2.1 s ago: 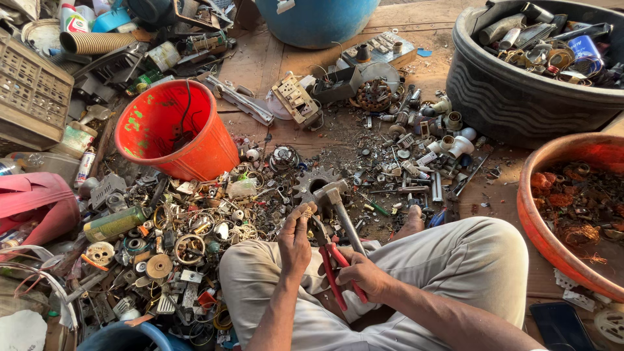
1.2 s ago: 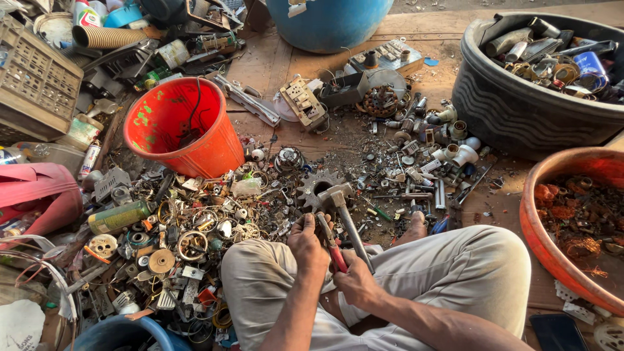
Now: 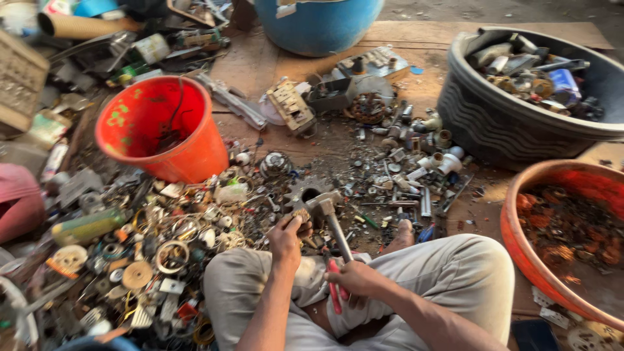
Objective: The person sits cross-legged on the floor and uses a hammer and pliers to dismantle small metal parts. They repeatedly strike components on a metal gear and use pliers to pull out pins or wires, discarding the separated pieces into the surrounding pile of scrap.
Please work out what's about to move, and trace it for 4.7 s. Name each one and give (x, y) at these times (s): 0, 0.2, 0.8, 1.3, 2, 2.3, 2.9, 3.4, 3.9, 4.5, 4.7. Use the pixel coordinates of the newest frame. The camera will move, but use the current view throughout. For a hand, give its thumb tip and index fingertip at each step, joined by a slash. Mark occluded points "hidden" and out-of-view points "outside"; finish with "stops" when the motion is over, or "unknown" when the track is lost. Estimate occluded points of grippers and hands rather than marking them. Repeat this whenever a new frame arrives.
red-handled pliers: (334, 277) (340, 265) stops
small brass component: (300, 216) (338, 237) hidden hidden hidden hidden hidden hidden hidden hidden hidden
bunch of thin metal pins and wires: hidden hidden (289, 199) (283, 198) (286, 198) (327, 214) (327, 215) (281, 203) (291, 202) stops
left hand: (298, 218)/(301, 215) (337, 238)/(339, 231) (293, 200)/(290, 197) (294, 194)/(300, 204) (306, 196)/(311, 201) (324, 210)/(329, 209) (324, 211)/(326, 215) (300, 199)/(303, 198) stops
right hand: (329, 277)/(348, 295) (349, 240)/(354, 224) (453, 140)/(447, 145) (389, 198)/(388, 198) (386, 176)/(384, 177) (342, 220)/(341, 220) (336, 220)/(335, 220) (380, 177)/(380, 174) (368, 188)/(365, 187) (368, 190)/(369, 192) (379, 172)/(377, 172)

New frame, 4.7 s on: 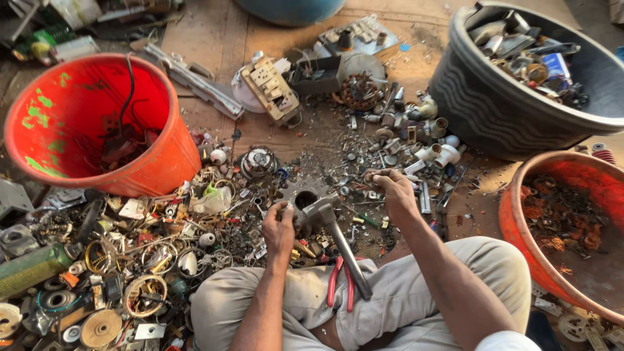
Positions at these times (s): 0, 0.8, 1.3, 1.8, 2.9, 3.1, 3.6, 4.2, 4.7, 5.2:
bunch of thin metal pins and wires: (279, 211) (317, 272) (311, 283) (291, 295) (284, 287) (271, 287) (253, 291) (263, 301) (264, 298) (276, 301)
left hand: (290, 207)/(289, 203) (314, 272)/(320, 272) (291, 284)/(293, 278) (273, 285)/(277, 284) (267, 275)/(277, 276) (253, 276)/(260, 275) (238, 281)/(243, 280) (248, 300)/(245, 293) (249, 299)/(246, 293) (266, 300)/(262, 293)
right hand: (376, 173)/(372, 171) (328, 267)/(324, 269) (331, 273)/(327, 263) (322, 301)/(309, 283) (319, 272)/(296, 292) (319, 270)/(299, 295) (320, 274)/(295, 297) (318, 291)/(304, 297) (319, 294)/(305, 295) (321, 302)/(304, 288)

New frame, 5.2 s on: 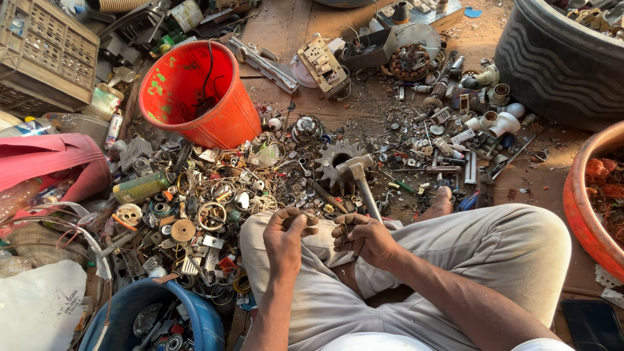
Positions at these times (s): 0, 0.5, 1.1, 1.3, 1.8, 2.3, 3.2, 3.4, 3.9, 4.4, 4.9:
bunch of thin metal pins and wires: (310, 218) (326, 223) (326, 226) (326, 226) (331, 228) (331, 230) (329, 234) (329, 233) (327, 235) (321, 227) (324, 232)
left hand: (302, 216)/(300, 210) (322, 224)/(315, 215) (318, 224)/(315, 216) (317, 224)/(316, 216) (326, 227)/(330, 225) (323, 228)/(329, 228) (322, 229)/(330, 233) (320, 228)/(328, 232) (319, 228)/(326, 230) stops
right hand: (351, 233)/(339, 220) (332, 229)/(327, 228) (338, 223)/(336, 234) (338, 223)/(333, 231) (335, 229)/(332, 231) (333, 232)/(333, 235) (336, 229)/(333, 235) (337, 228)/(332, 234) (335, 235)/(334, 237) (346, 230)/(347, 222) (342, 241)/(335, 244)

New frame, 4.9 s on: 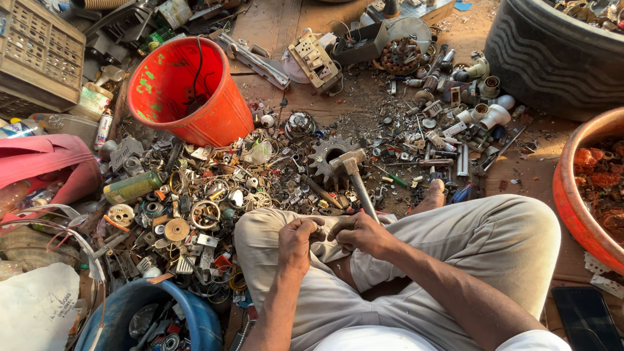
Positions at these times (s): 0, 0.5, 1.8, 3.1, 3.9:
bunch of thin metal pins and wires: (321, 229) (324, 221) (308, 232) (265, 245) (261, 252)
left hand: (313, 224)/(320, 224) (326, 227)/(329, 216) (304, 219)/(308, 220) (273, 242)/(272, 238) (265, 253)/(260, 248)
right hand: (338, 238)/(332, 240) (344, 218)/(343, 225) (353, 211)/(354, 220) (354, 229)/(344, 221) (370, 211)/(368, 206)

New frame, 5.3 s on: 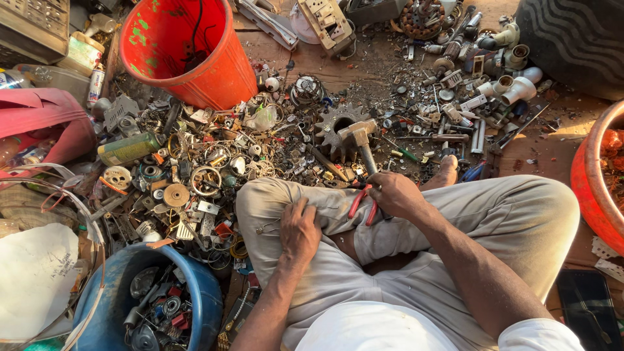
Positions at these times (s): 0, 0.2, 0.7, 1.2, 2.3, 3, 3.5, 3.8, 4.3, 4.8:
bunch of thin metal pins and wires: hidden hidden (252, 230) (259, 231) (275, 232) (348, 207) (367, 192) (362, 200) hidden hidden
left hand: (312, 217)/(312, 209) (309, 215)/(313, 210) (257, 229)/(252, 223) (263, 236)/(250, 223) (266, 229)/(275, 223) (323, 192)/(337, 187) (332, 192)/(335, 189) (349, 175)/(345, 163) (317, 139)/(316, 137) (325, 129)/(323, 133)
right hand: (369, 190)/(371, 182) (369, 191)/(371, 182) (367, 193)/(367, 185) (363, 191)/(364, 182) (346, 204)/(342, 201) (371, 165)/(337, 191) (380, 160)/(352, 178) (359, 181)/(353, 186) (409, 162)/(410, 162) (439, 103)/(436, 99)

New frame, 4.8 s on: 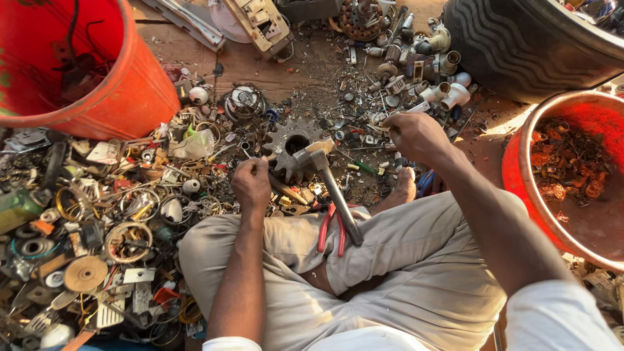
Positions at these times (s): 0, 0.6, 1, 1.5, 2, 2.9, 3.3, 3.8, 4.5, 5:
small metal pin piece: hidden hidden hidden (361, 126) (357, 114) (352, 130) (338, 133) (326, 153) (307, 174) (277, 164)
left hand: (263, 159)/(260, 163) (267, 160)/(258, 155) (268, 160)/(261, 156) (269, 161)/(263, 156) (272, 164)/(268, 159) (273, 164)/(270, 161) (271, 164)/(267, 161) (277, 165)/(274, 160) (303, 178)/(305, 173) (272, 168)/(270, 163)
right hand: (392, 130)/(386, 123) (386, 133)/(383, 128) (371, 146)/(376, 138) (372, 127)/(367, 124) (357, 113)/(353, 107) (361, 137)/(353, 129) (345, 141)/(342, 132) (335, 161)/(330, 155) (315, 179)/(311, 173) (319, 174)/(321, 189)

